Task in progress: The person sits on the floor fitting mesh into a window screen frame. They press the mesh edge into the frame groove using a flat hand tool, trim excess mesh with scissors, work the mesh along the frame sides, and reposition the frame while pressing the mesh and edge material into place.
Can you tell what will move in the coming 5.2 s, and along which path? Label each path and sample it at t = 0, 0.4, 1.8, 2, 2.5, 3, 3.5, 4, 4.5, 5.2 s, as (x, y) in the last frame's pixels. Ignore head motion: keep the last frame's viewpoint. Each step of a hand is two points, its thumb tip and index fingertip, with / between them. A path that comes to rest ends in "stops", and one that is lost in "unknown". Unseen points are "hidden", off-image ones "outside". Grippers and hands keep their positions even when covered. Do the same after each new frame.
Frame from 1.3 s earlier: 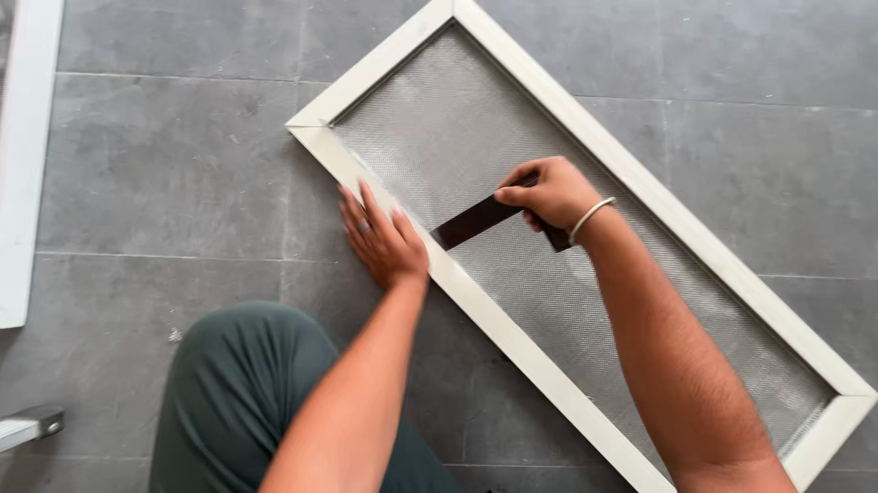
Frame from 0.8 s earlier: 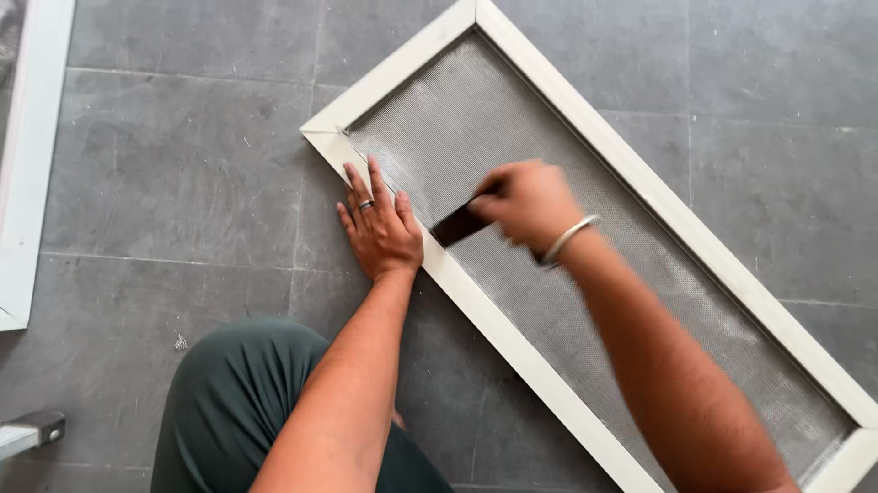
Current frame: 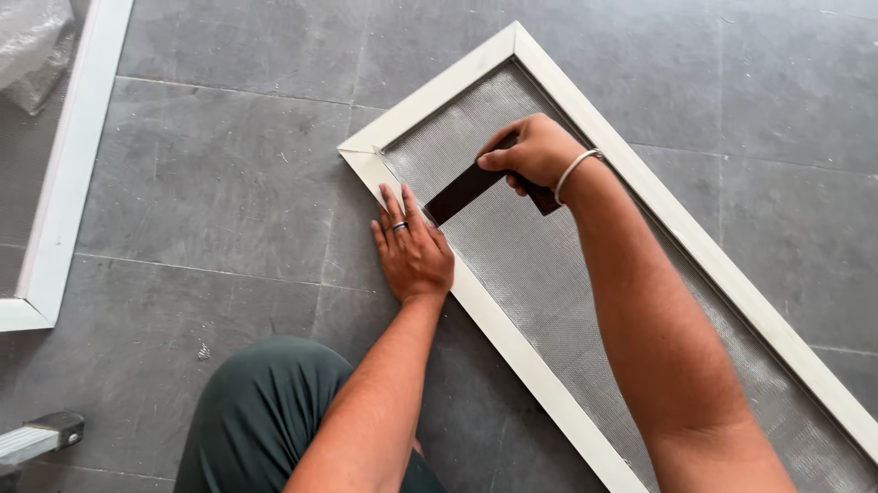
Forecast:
dark metal try square: (487, 174) (440, 169) (416, 125) (389, 128) (572, 298) outside outside stops
cream window screen frame with mesh: (631, 301) (631, 301) (631, 301) (631, 301) (631, 301) (649, 305) (709, 371) (693, 347) (678, 332) (692, 359)
left hand: (428, 223)/(400, 185) (432, 223)/(396, 187) (437, 221)/(396, 189) (434, 220)/(389, 188) (432, 222)/(392, 188) (437, 216)/(405, 177) (491, 320)/(472, 275) (529, 365)/(552, 340) (535, 377)/(557, 342) (464, 352)/(505, 307)
right hand: (490, 164)/(487, 163) (444, 156)/(443, 151) (423, 120)/(422, 118) (404, 121)/(409, 122) (576, 292)/(569, 281) (717, 488)/(708, 485) (627, 459)/(648, 456) (562, 393)/(584, 367) (568, 396)/(581, 369) (599, 436)/(614, 395)

